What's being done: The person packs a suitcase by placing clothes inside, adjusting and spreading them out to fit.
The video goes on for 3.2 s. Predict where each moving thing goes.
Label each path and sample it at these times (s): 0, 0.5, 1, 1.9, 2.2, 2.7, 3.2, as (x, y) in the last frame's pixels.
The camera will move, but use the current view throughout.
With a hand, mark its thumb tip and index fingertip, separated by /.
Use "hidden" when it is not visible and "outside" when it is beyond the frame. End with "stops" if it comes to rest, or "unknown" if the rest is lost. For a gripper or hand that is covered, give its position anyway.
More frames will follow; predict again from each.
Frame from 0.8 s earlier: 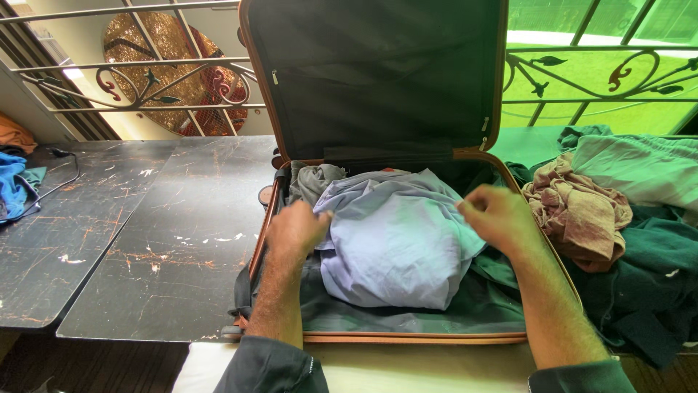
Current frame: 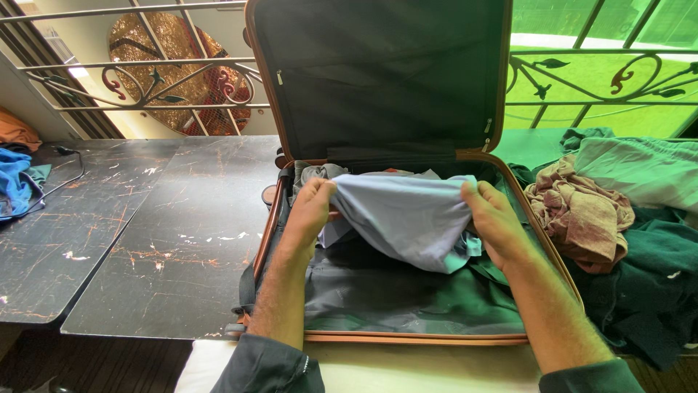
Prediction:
pale lavender shirt: (401, 218) (397, 216) (402, 218) (409, 258) (402, 236) (407, 255) (403, 257)
left hand: (331, 183)/(337, 192) (291, 169)/(290, 170) (296, 217)/(301, 206) (351, 186)/(340, 216) (275, 172)/(285, 187) (370, 186)/(372, 213) (408, 202)/(415, 199)
right hand: (463, 184)/(452, 191) (492, 185)/(509, 158) (513, 182)/(508, 173) (468, 190)/(474, 201) (516, 185)/(518, 191) (464, 191)/(459, 202) (439, 195)/(423, 189)

